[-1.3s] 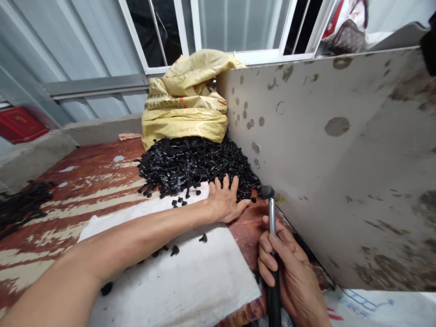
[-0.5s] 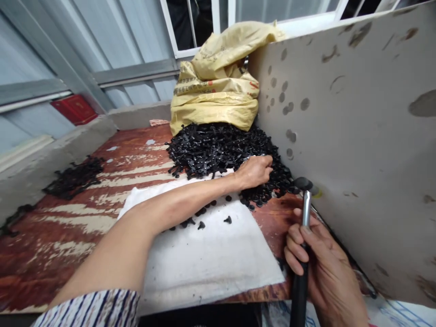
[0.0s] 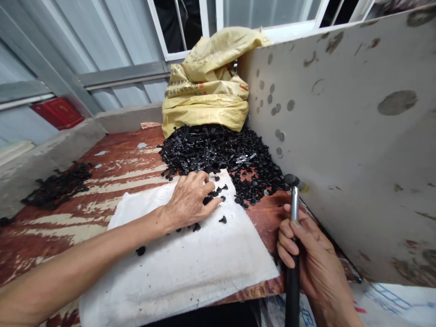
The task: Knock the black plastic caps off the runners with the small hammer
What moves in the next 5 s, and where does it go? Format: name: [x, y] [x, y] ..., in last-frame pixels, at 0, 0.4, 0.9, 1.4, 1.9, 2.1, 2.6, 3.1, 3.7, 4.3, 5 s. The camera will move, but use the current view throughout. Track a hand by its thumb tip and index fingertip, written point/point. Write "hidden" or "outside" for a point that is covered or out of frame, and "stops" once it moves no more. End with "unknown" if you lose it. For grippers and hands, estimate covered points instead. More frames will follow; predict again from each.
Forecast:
small hammer with black and yellow head: [294, 214] [297, 211] [302, 209] [289, 210] [282, 211] [285, 212] [284, 214] [285, 213] [286, 211] [286, 211] [284, 216]
bunch of black plastic caps: [208, 197] [193, 217] [193, 217] [193, 217] [193, 217] [193, 217] [196, 216] [195, 219] [195, 219] [195, 219] [197, 210]
left hand: [218, 197]/[213, 192] [248, 187]/[248, 180] [286, 197]/[286, 184] [275, 172]/[273, 168] [270, 163]/[269, 162] [268, 156]/[268, 158] [211, 191]/[208, 197] [264, 186]/[240, 175] [273, 162]/[257, 146] [262, 162]/[266, 156] [220, 181]/[224, 183]
right hand: [288, 217]/[286, 208] [293, 216]/[288, 208] [296, 215]/[289, 207] [287, 215]/[277, 207] [279, 219]/[270, 209] [281, 219]/[277, 210] [275, 223]/[277, 214] [278, 220]/[277, 214] [281, 216]/[276, 213] [279, 216]/[278, 212] [272, 227]/[280, 215]

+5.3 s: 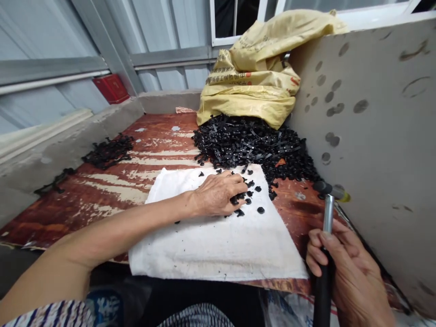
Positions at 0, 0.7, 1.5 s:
small hammer with black and yellow head: [328, 223] [318, 221] [320, 227]
bunch of black plastic caps: [235, 197] [222, 196] [222, 196]
left hand: [243, 198]/[242, 196] outside outside
right hand: [313, 227]/[322, 220] [307, 233]/[319, 225] [302, 239]/[322, 227]

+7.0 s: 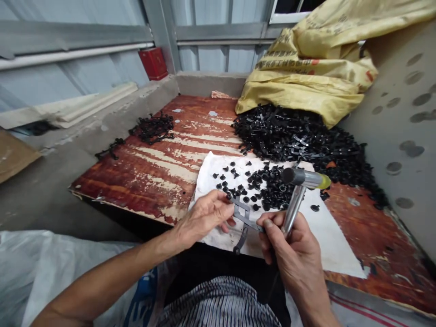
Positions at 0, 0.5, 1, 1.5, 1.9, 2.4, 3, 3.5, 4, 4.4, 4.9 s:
small hammer with black and yellow head: [292, 211] [278, 212] [272, 220] [263, 215] [263, 215] [245, 213] [225, 196] [219, 198] [244, 206] stops
black plastic runner: [243, 221] [238, 230] [199, 207] [191, 202] [196, 200] [185, 204] [202, 223] [187, 223] [189, 218] stops
left hand: [238, 203]/[234, 204] [231, 214]/[250, 218] [208, 194]/[207, 200] [211, 190]/[204, 198] [214, 189]/[212, 195] [201, 197]/[194, 203] [212, 215]/[207, 228] [201, 211]/[196, 223] [202, 206]/[199, 214] stops
right hand: [264, 216]/[273, 224] [252, 221]/[262, 229] [255, 230]/[252, 229] [261, 233]/[258, 221] [262, 230]/[257, 220] [248, 233]/[241, 212] [213, 206]/[221, 216] [212, 208]/[211, 210] [235, 216]/[234, 215] stops

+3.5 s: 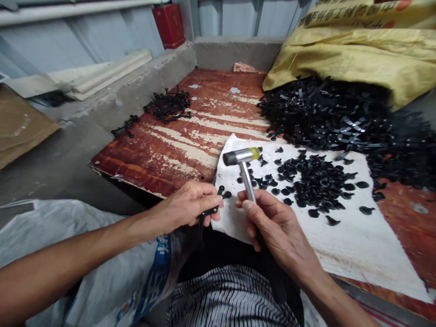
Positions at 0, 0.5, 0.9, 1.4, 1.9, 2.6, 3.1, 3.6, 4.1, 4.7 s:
small hammer with black and yellow head: [249, 187] [279, 200] [278, 200] [275, 200] [251, 204] [298, 193] [251, 205] [261, 201] [271, 196] [301, 177]
black plastic runner: [209, 213] [210, 207] [210, 207] [210, 206] [210, 204] [204, 205] [204, 205] [204, 202] [206, 202] [249, 189]
left hand: [225, 200]/[218, 213] [224, 194]/[221, 204] [224, 195]/[222, 204] [223, 194]/[222, 204] [223, 196]/[220, 204] [221, 199]/[215, 209] [219, 199]/[213, 208] [218, 198]/[211, 207] [220, 197]/[213, 206] [226, 184]/[217, 161]
right hand: [241, 199]/[236, 200] [268, 211]/[263, 208] [268, 211]/[262, 208] [269, 210]/[260, 208] [272, 231]/[254, 197] [292, 235]/[285, 188] [276, 236]/[258, 199] unknown

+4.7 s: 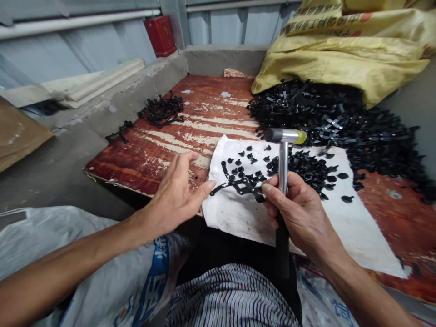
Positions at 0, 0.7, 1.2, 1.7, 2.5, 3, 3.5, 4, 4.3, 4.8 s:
small hammer with black and yellow head: [283, 169] [260, 177] [265, 194] [267, 208] [289, 207] [290, 207] [290, 206] [286, 207] [287, 206] [288, 203]
black plastic runner: [238, 183] [226, 197] [209, 190] [209, 190] [223, 195] [223, 196] stops
left hand: [216, 179]/[208, 158] [239, 185]/[226, 200] [225, 186]/[214, 185] [225, 186]/[215, 186] [236, 191]/[226, 187] [235, 191]/[226, 187] [232, 190]/[224, 186] stops
right hand: [260, 184]/[269, 188] [244, 192]/[251, 200] [272, 214]/[262, 200] [275, 229]/[264, 209] [289, 225]/[281, 207] [290, 225]/[282, 208] [290, 224]/[282, 208] [289, 226]/[281, 209] [290, 226]/[280, 208] [296, 237]/[289, 196]

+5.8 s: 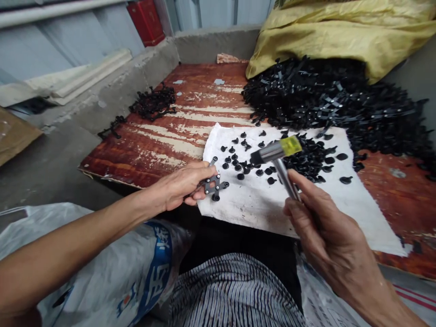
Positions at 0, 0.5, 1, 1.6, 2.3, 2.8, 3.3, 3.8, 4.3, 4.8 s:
small hammer with black and yellow head: [286, 181] [291, 186] [291, 187] [290, 187] [271, 176] [262, 176] [270, 172] [267, 171] [273, 176] [270, 175]
black plastic runner: [213, 184] [231, 191] [232, 191] [230, 191] [225, 190] [225, 191] [237, 193] [226, 188] [215, 179] [215, 178]
left hand: [222, 172]/[215, 178] [239, 181]/[233, 190] [238, 181]/[235, 190] [237, 181]/[230, 190] [233, 180]/[225, 187] [232, 180]/[224, 188] [224, 179]/[221, 185] [231, 174]/[226, 189] [220, 171]/[217, 179] [221, 170]/[216, 178]
right hand: [288, 206]/[283, 172] [293, 204]/[287, 179] [292, 204]/[287, 179] [292, 207]/[287, 179] [295, 206]/[278, 168] [291, 211]/[275, 171] [255, 187]/[257, 193] [249, 186]/[252, 192] [262, 186]/[261, 193] [263, 187]/[261, 195]

